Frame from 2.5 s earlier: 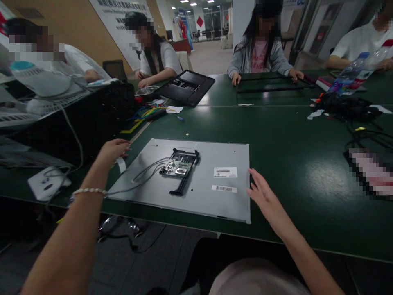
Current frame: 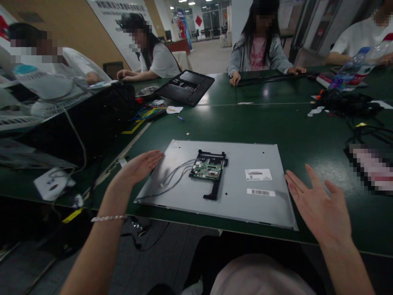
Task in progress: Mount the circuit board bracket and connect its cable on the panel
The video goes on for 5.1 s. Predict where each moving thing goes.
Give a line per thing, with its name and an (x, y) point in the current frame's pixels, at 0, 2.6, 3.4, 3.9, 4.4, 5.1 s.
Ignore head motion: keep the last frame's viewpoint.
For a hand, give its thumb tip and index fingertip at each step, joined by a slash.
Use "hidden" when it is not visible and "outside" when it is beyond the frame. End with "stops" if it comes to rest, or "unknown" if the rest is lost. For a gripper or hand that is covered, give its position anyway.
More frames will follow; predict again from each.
gray metal display panel: (221, 180) (259, 185) (266, 187) stops
black bracket with green circuit board: (208, 169) (208, 169) (208, 169) (252, 179) (253, 179) (262, 180)
left hand: (153, 155)/(160, 151) (188, 163)/(191, 157) (195, 167)/(194, 157) (234, 195)/(239, 172) (235, 191)/(243, 174) (247, 193)/(254, 175)

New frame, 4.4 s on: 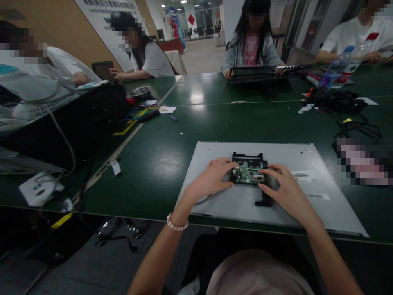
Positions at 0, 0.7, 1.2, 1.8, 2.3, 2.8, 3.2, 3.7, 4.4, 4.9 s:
black bracket with green circuit board: (249, 173) (258, 174) (258, 171) (248, 170) (246, 170) (249, 168) (253, 171) (262, 169) (258, 170) (258, 170)
left hand: (232, 184)/(239, 168) (243, 186)/(250, 168) (242, 183)/(249, 165) (168, 151)/(167, 146) unknown
right hand: (263, 184)/(261, 173) (274, 184)/(272, 174) (272, 181)/(270, 173) (260, 180)/(259, 172) (260, 181)/(258, 172) (263, 178)/(261, 169) (268, 181)/(266, 172) (279, 179)/(276, 170) (273, 179)/(271, 171) (275, 179)/(273, 172)

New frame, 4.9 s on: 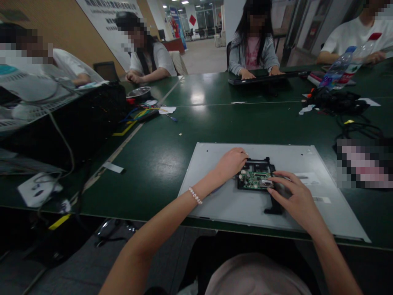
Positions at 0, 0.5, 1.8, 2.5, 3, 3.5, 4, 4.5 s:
long white tape strip: (113, 167) (113, 167) (86, 172) (183, 184) (192, 187) (194, 186) (197, 188) (198, 189)
left hand: (245, 159)/(247, 160) (244, 160)/(247, 158) (104, 175)/(103, 174) (185, 198)/(191, 197) (190, 201)/(191, 188) (188, 201)/(192, 192) (191, 201)/(195, 191) (195, 196)/(203, 187)
right hand: (271, 189)/(269, 180) (272, 189)/(270, 179) (258, 194)/(254, 187) (255, 197)/(251, 186) (209, 205)/(199, 193) (203, 197)/(197, 196) (206, 202)/(200, 200) (208, 201)/(201, 200)

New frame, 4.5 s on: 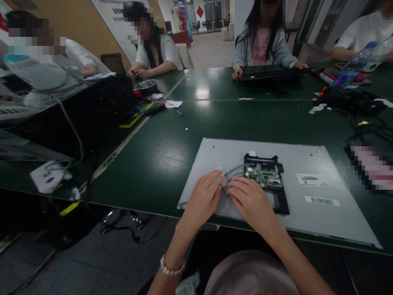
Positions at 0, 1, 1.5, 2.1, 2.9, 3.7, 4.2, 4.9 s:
gray metal display panel: (270, 185) (270, 185) (270, 185) (270, 185) (273, 181) (272, 180) (268, 179) (259, 178)
long white tape strip: (223, 180) (240, 180) (252, 178) (270, 183) (295, 165) stops
gray cable bundle: (225, 180) (236, 182) (247, 180) (261, 185) (283, 172) stops
left hand: (219, 188)/(227, 179) (233, 186)/(234, 173) (241, 184)/(241, 173) (247, 186)/(247, 172) (239, 180)/(235, 166) (228, 179)/(225, 167) (226, 179)/(223, 166) (253, 188)/(255, 175)
right hand: (233, 194)/(226, 193) (238, 226)/(234, 198) (254, 227)/(245, 203) (374, 190)/(375, 175) (388, 182)/(380, 171) (379, 182)/(375, 170) (378, 181)/(372, 170) (372, 180)/(368, 166)

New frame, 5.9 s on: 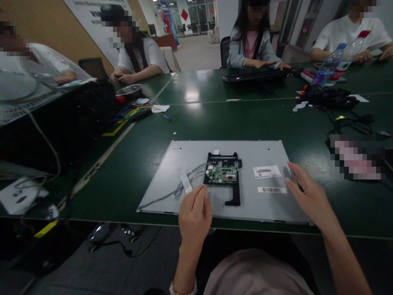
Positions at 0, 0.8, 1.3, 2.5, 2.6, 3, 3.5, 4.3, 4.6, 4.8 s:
gray metal display panel: (225, 178) (216, 177) (207, 176) (195, 176) (193, 176) (191, 175) (182, 173) (179, 174) (176, 174) (176, 174)
black bracket with green circuit board: (222, 171) (222, 171) (222, 171) (222, 171) (222, 171) (222, 171) (222, 171) (196, 166) (169, 162) (149, 154)
left hand: (206, 199)/(209, 188) (208, 201)/(206, 188) (200, 199)/(197, 187) (188, 197)/(184, 185) (187, 196)/(182, 185) (185, 195)/(181, 184) (176, 193)/(172, 182) (196, 175)/(188, 166) (170, 171)/(164, 163) (149, 164)/(141, 159)

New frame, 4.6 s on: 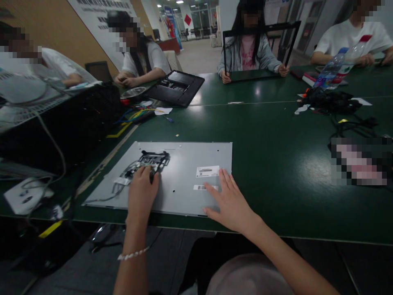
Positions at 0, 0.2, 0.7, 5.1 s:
black bracket with green circuit board: (148, 166) (129, 158) (135, 168) (146, 174)
left hand: (158, 173)/(153, 165) (137, 166)/(131, 162) (149, 178)/(144, 172) unknown

